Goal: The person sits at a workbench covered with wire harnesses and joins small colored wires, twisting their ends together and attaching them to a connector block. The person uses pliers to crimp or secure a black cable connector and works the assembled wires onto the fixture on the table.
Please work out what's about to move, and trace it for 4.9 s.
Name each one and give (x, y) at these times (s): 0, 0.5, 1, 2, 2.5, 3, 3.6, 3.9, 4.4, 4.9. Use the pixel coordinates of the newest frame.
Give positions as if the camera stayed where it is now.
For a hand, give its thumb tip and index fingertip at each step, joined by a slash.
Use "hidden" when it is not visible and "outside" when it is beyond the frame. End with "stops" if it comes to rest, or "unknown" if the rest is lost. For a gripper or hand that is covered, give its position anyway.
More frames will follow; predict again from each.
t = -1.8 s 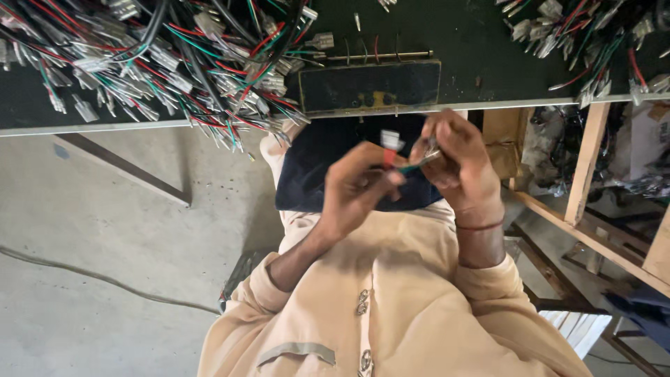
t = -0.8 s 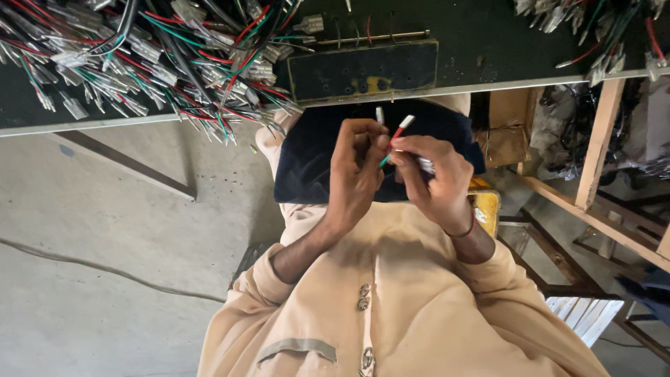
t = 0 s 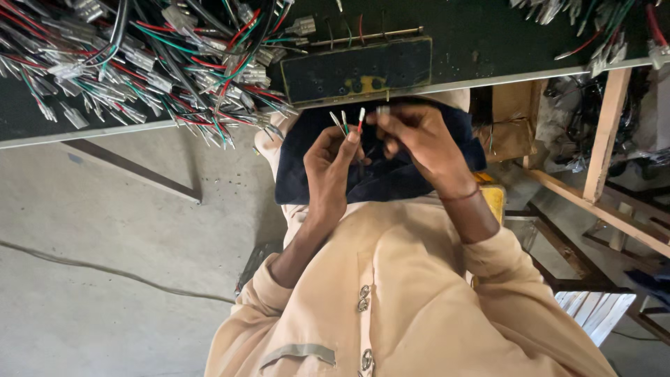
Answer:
black ignition switch with cable and colored wires: (361, 152) (364, 154) (371, 154) (367, 157) (370, 160) (370, 154) (361, 160) (358, 159) (358, 157) (402, 151)
left hand: (355, 132)/(361, 130) (361, 121)/(361, 132) (368, 120)/(366, 134) (351, 117)/(354, 122) (359, 117)/(355, 121) (355, 109)/(352, 112) (343, 118)/(338, 126) (343, 111)/(340, 121) (343, 98)/(349, 113) (376, 160)/(373, 137)
right hand: (384, 117)/(373, 120) (382, 105)/(376, 111) (385, 100)/(375, 106) (371, 112)/(367, 115) (373, 110)/(367, 111) (369, 112)/(367, 115) (349, 109)/(350, 109) (351, 107)/(350, 109) (378, 140)/(346, 121) (424, 151)/(424, 130)

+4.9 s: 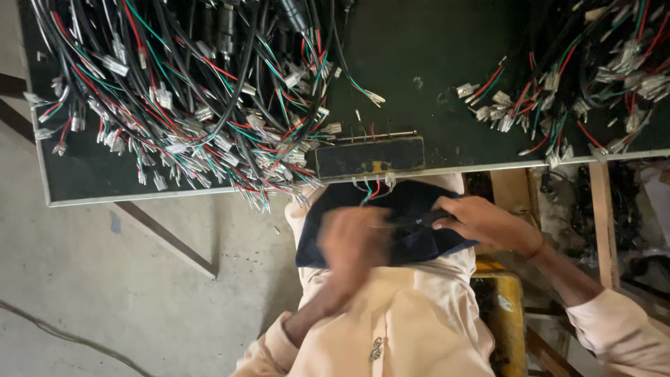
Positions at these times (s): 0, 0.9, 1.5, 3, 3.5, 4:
black ignition switch with cable and colored wires: (406, 222) (438, 236) (443, 239) (432, 241) stops
black-headed keys on a ring: (440, 216) (458, 237) (462, 234) (480, 238) (478, 239) (476, 230)
left hand: (384, 226)/(381, 207) (439, 245)/(432, 238) (453, 244)/(442, 238) (366, 186)/(373, 186) (362, 185)/(361, 192) (363, 178)/(373, 179)
right hand: (425, 224)/(425, 207) (465, 246)/(466, 239) (458, 241)/(466, 239) (481, 246)/(480, 239) (475, 243)/(477, 236) (472, 236)/(478, 232)

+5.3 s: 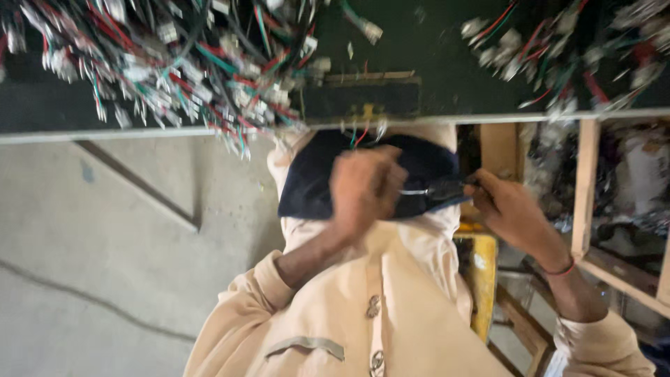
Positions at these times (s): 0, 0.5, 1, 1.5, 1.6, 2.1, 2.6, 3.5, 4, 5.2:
black ignition switch with cable and colored wires: (429, 192) (405, 191) (406, 189) (407, 186) (407, 185) (413, 204) (384, 193) (379, 187) (380, 187) (419, 197)
black-headed keys on a ring: (470, 183) (436, 198) (434, 194) (433, 190) (434, 190) (439, 202) hidden hidden hidden (448, 189)
left hand: (397, 179)/(392, 152) (347, 127)/(348, 127) (357, 130)/(355, 128) (348, 120)/(353, 123) (346, 119)/(353, 122) (399, 189)/(407, 172) (452, 200)/(442, 186) (444, 202)/(432, 195) (454, 203)/(444, 191) (422, 206)/(418, 184)
right hand: (469, 193)/(473, 188) (425, 203)/(430, 190) (424, 197)/(425, 181) (425, 194)/(423, 178) (425, 194)/(423, 178) (439, 212)/(437, 197) (462, 199)/(463, 186) (456, 199)/(453, 191) (459, 201)/(457, 187) (451, 195)/(453, 186)

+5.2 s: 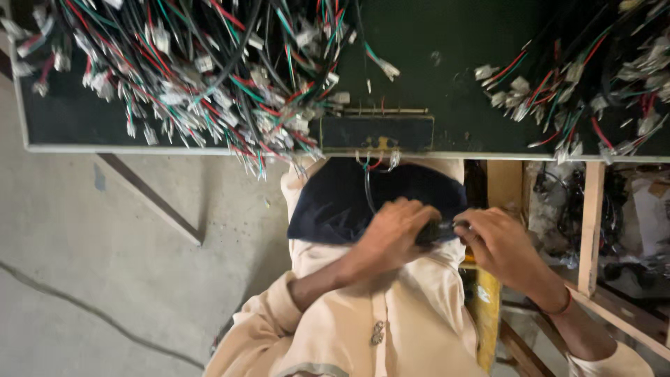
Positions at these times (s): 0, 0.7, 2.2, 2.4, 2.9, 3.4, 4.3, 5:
black ignition switch with cable and colored wires: (429, 231) (412, 235) (429, 229) (426, 231) (425, 246) (425, 256) (399, 235) (412, 216)
black-headed keys on a ring: (459, 225) (443, 239) (451, 228) (449, 227) (450, 247) (454, 256) (461, 197) (485, 202)
left hand: (432, 241)/(429, 220) (388, 194)/(374, 185) (423, 236)/(422, 224) (421, 235)/(422, 224) (421, 255)/(415, 244) (431, 267)/(418, 250) (415, 236)/(418, 216) (424, 223)/(423, 206)
right hand: (462, 231)/(463, 222) (442, 249)/(445, 237) (445, 223)/(451, 244) (440, 226)/(450, 242) (445, 261)/(450, 245) (454, 268)/(460, 254) (443, 213)/(429, 202) (463, 209)/(447, 190)

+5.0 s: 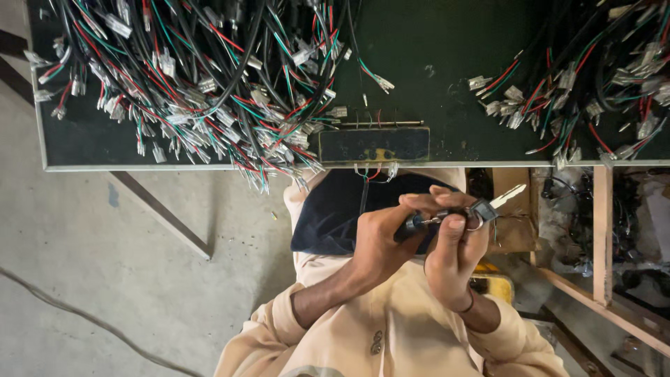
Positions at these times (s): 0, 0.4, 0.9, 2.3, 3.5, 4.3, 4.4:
black ignition switch with cable and colored wires: (410, 225) (409, 227) (410, 217) (409, 206) (408, 202) (427, 277) (421, 270)
black-headed keys on a ring: (481, 210) (450, 217) (441, 220) (450, 190) (441, 204) (454, 279) (444, 269)
left hand: (424, 232)/(422, 215) (424, 233)/(418, 223) (422, 225)/(422, 206) (424, 225)/(422, 183) (418, 217)/(401, 205) (444, 293)/(445, 271) (438, 290)/(442, 271)
right hand: (458, 218)/(443, 199) (430, 215)/(420, 203) (427, 206)/(418, 190) (428, 184)/(427, 157) (421, 190)/(417, 178) (409, 201)/(400, 196) (400, 210)/(390, 207)

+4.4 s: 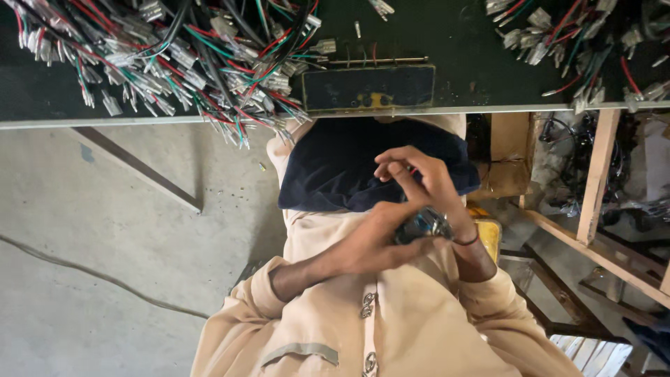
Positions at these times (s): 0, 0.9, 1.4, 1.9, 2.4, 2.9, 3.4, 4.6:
black ignition switch with cable and colored wires: (419, 225) (349, 210) (320, 119) (326, 145) (346, 172) (407, 145) (393, 147) (399, 217)
black-headed keys on a ring: (444, 225) hidden hidden hidden hidden (435, 142) (416, 142) (427, 205)
left hand: (437, 246)/(442, 227) (345, 213)/(347, 192) (342, 115)/(333, 96) (334, 121)/(326, 105) (348, 176)/(347, 161) (427, 153)/(411, 140) (412, 156)/(393, 136) (416, 230)/(400, 210)
right hand: (397, 161)/(386, 158) (383, 217)/(392, 213) (366, 186)/(367, 152) (382, 186)/(384, 162) (384, 193)/(385, 172) (443, 151)/(444, 130) (427, 160)/(428, 132) (424, 206)/(415, 188)

